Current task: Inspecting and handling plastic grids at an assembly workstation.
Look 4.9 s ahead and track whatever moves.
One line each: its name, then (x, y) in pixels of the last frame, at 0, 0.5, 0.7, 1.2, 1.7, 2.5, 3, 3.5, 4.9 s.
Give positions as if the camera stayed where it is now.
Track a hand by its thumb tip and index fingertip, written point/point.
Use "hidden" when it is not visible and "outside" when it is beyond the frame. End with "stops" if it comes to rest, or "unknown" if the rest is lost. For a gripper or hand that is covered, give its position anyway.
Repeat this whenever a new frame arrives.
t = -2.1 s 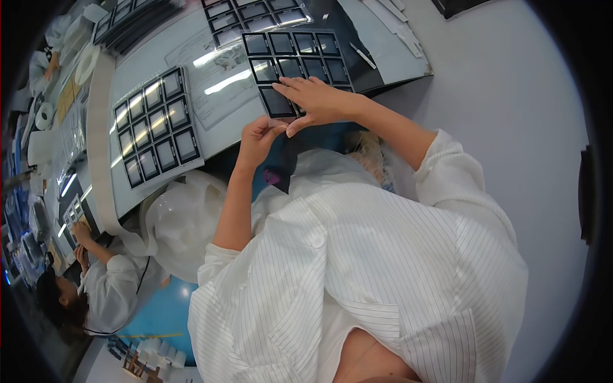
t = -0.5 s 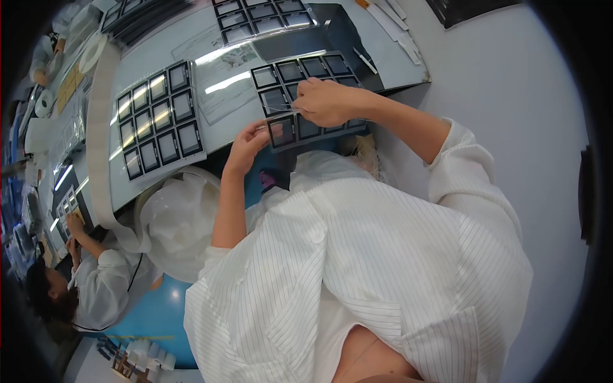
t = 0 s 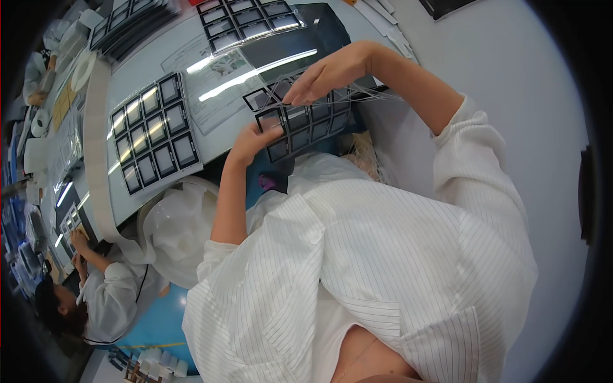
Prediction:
clear sheet with black frame grid: (302, 115) (288, 140) (258, 139) (233, 107) (281, 62) (247, 19) stops
clear plastic trim lattice: (354, 94) (385, 114) (435, 137) (369, 173) hidden hidden hidden hidden hidden
left hand: (278, 132)/(280, 128) (234, 147)/(246, 137) (197, 146)/(205, 126) (210, 99)/(216, 76) (209, 106)/(215, 97) (208, 53)/(211, 58) (209, 54)/(208, 65) (207, 54)/(202, 63) (211, 54)/(200, 51)
right hand: (314, 97)/(292, 99) (463, 81)/(443, 72) (465, 139)/(455, 133) (340, 186)/(353, 174) (337, 50)/(330, 44) (278, 0)/outside (274, 2)/outside (278, 2)/outside (299, 18)/(306, 21)

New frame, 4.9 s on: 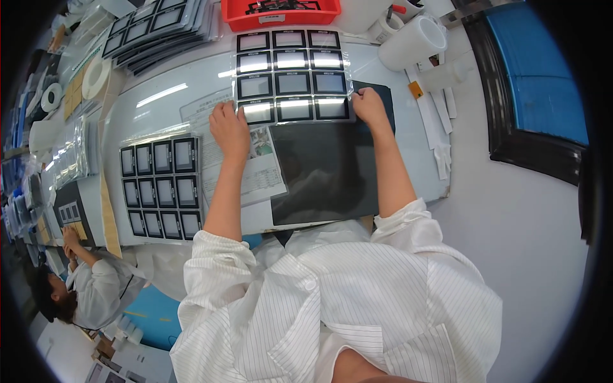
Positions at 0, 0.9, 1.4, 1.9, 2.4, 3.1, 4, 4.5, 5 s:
clear sheet with black frame grid: (292, 73) (295, 71) (301, 190) (297, 222) (296, 221) (288, 227) stops
clear sheet with black frame grid: hidden (295, 73) (300, 190) (297, 221) (296, 220) hidden hidden hidden hidden
slim craft knife: (387, 173) (387, 173) (387, 173) (389, 170) (389, 168) (255, 234) (249, 231) (277, 227) (299, 225)
left hand: (242, 110)/(231, 102) (234, 84)/(236, 99) (248, 221)/(244, 224) (251, 245)/(254, 243) (256, 236)/(263, 236) (255, 241)/(261, 236) stops
right hand: (354, 93)/(360, 96) (342, 84)/(342, 78) (351, 210)/(355, 189) (391, 179)/(396, 174) (387, 171)/(391, 168) (260, 238)/(256, 234) (254, 235)/(252, 232) (281, 231)/(279, 228) (304, 228)/(302, 225)

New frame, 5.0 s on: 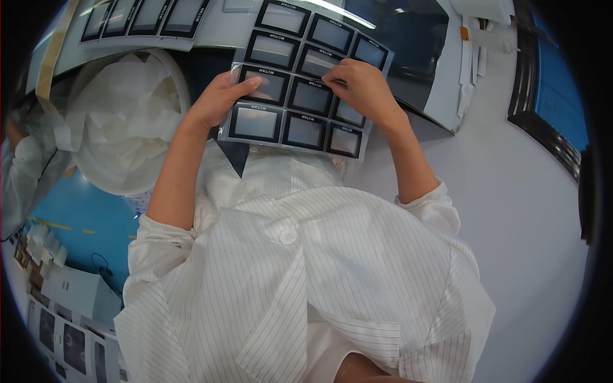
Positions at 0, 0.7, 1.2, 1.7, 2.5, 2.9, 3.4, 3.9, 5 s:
clear sheet with black frame grid: (312, 79) (326, 78) (340, 113) (417, 51) hidden hidden hidden hidden hidden
clear sheet with black frame grid: (144, 14) (144, 14) (144, 14) (144, 14) (144, 14) (144, 14) outside outside (371, 21)
slim craft knife: (326, 80) (357, 94) (428, 76) stops
left hand: (258, 80)/(264, 82) (257, 81)/(264, 82) (275, 89)/(278, 95) (265, 27)/(234, 29) unknown
right hand: (335, 84)/(331, 80) (367, 98)/(365, 96) (402, 107)/(409, 108) (381, 86)/(385, 89) unknown

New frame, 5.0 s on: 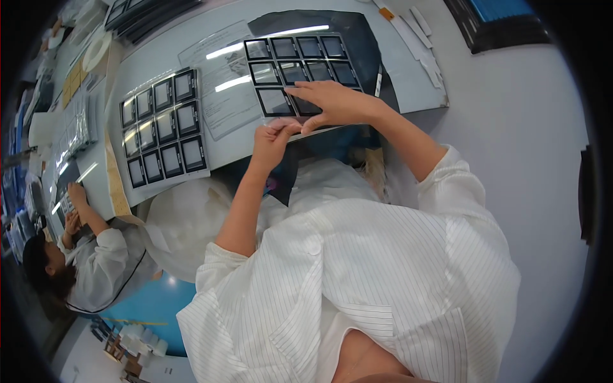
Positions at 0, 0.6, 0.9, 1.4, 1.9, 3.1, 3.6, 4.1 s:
clear sheet with black frame grid: (305, 77) (304, 68) (303, 66) (300, 79) (301, 82) (306, 103) (305, 100) (305, 117)
clear plastic trim lattice: hidden hidden hidden hidden hidden (369, 108) (370, 109) (336, 93)
left hand: (294, 127)/(299, 130) (286, 100)/(293, 104) (293, 100)/(297, 103) (286, 127)/(295, 125) (296, 112)/(306, 114) (284, 130)/(285, 124) (283, 131)/(285, 124) (286, 143)/(290, 141)
right hand: (305, 136)/(291, 89) (300, 112)/(286, 85) (301, 104)/(289, 84) (303, 94)/(310, 89) (293, 103)/(292, 94) (323, 117)/(295, 99) (325, 123)/(294, 112) (324, 87)/(319, 86)

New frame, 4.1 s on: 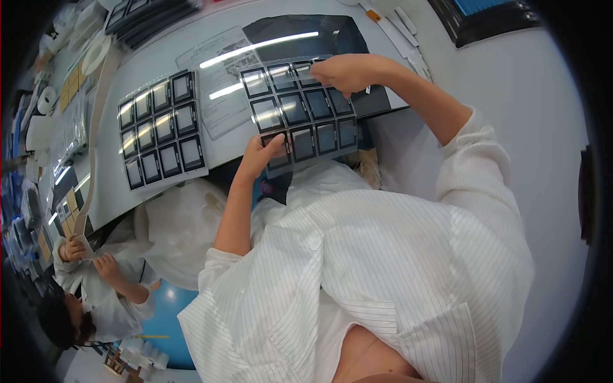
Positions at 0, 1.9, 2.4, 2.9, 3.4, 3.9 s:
clear sheet with black frame grid: (302, 110) (304, 110) (303, 116) (298, 113) (301, 171) (247, 127)
clear plastic trim lattice: (330, 86) hidden hidden hidden (386, 128) (373, 194)
left hand: (283, 138)/(287, 137) (282, 133)/(285, 125) (282, 145)/(285, 138) (276, 118)/(278, 111) (283, 174)/(305, 157) (251, 125)/(254, 107)
right hand: (320, 80)/(315, 80) (284, 127)/(276, 104) (289, 96)/(287, 88) (295, 113)/(289, 96) (439, 105)/(415, 117) (388, 192)/(396, 187)

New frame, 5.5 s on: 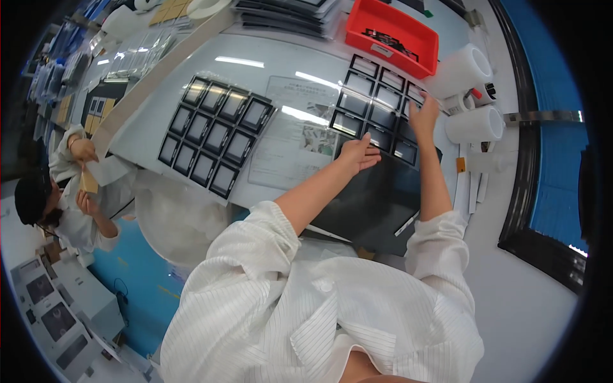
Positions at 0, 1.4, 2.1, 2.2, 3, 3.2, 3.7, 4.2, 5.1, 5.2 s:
clear sheet with black frame grid: (381, 108) (381, 126) stops
clear sheet with black frame grid: (214, 134) (216, 155) (323, 230) (330, 234) (335, 255) (338, 245) (333, 253) (331, 258) (309, 260) (304, 271)
clear plastic trim lattice: hidden hidden hidden hidden (301, 253) (323, 264) (366, 286) (362, 280) (385, 272) (420, 275)
left hand: (364, 139)/(366, 144) (280, 241)/(277, 234) (295, 249)/(300, 249) (299, 252)/(304, 253) (280, 256)/(299, 229) (304, 239)/(310, 231) (301, 244)/(308, 238) (307, 242)/(316, 232) (286, 244)/(300, 240) (269, 245)/(286, 243)
right hand: (411, 101)/(419, 92) (281, 107)/(298, 97) (360, 219)/(384, 196) (312, 250)/(332, 213) (310, 267)/(315, 248) (326, 259)/(324, 232) (332, 265)/(326, 229) (333, 264)/(329, 229) (464, 295)/(447, 293) (472, 310)/(458, 308)

